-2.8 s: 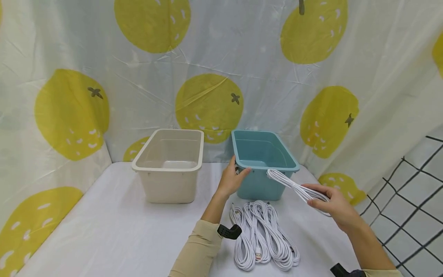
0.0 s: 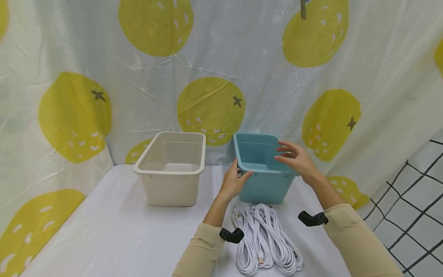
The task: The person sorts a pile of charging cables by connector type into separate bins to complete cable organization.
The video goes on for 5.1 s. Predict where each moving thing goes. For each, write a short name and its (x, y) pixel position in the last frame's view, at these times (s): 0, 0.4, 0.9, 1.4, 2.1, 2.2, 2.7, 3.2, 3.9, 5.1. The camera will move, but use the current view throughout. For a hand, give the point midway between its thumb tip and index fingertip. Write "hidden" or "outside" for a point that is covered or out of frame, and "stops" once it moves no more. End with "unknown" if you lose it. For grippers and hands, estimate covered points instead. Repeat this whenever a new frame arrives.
coiled white charging cable: (273, 234) (273, 234) (273, 234) (273, 234) (273, 234) (273, 234) (273, 234) (273, 234) (272, 232) (295, 190)
right hand: (282, 149) (286, 157) (285, 172) (286, 191) (280, 219) (279, 221) (272, 239) (274, 237) (279, 232) (306, 190)

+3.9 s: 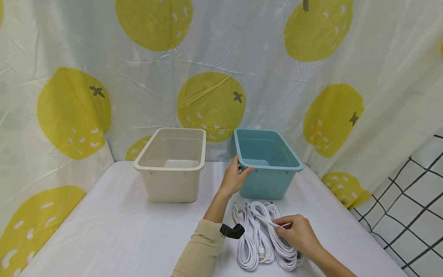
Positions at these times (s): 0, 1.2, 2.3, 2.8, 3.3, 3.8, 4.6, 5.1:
coiled white charging cable: (273, 229) (296, 187) (277, 148) (269, 146) hidden hidden hidden hidden
right hand: (280, 229) (307, 187) (286, 146) (277, 143) (276, 142) (284, 147) (286, 166) (285, 185)

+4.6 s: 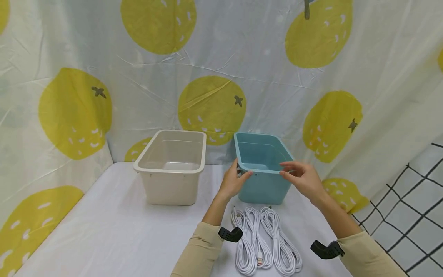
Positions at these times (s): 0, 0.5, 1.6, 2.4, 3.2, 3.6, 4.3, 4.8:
thick coiled white charging cable: (278, 240) (278, 240) (278, 240) (280, 233) (291, 209) (298, 182) (284, 158) (278, 153)
right hand: (285, 170) (284, 189) (279, 228) (280, 226) (290, 207) (298, 181) (286, 154) (281, 148)

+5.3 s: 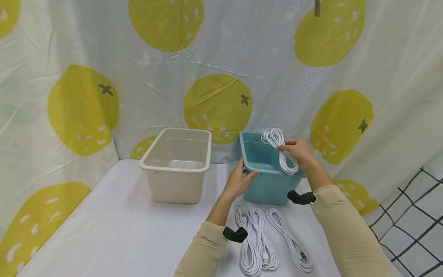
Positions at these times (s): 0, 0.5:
thick coiled white charging cable: (281, 150) (273, 146)

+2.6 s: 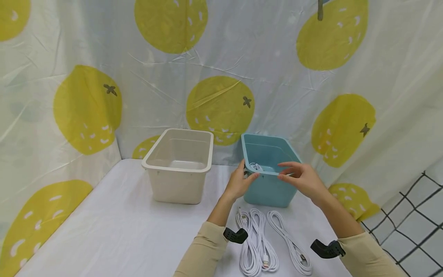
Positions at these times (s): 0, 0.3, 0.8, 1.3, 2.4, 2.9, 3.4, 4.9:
white cable with dark connectors: (289, 242) (289, 242) (289, 242) (289, 242) (291, 240) (295, 233) (301, 218) (291, 158)
right hand: (283, 171) (287, 184) (293, 197) (295, 206) (290, 237) (295, 231) (300, 219) (293, 158)

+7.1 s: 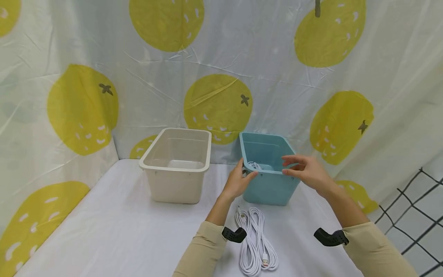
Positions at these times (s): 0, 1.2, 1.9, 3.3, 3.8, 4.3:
white cable with copper-colored connector: (263, 239) (263, 239) (263, 239) (281, 214) (294, 180) (286, 159)
right hand: (286, 166) (272, 225) (268, 243) (292, 216) (306, 183) (298, 160)

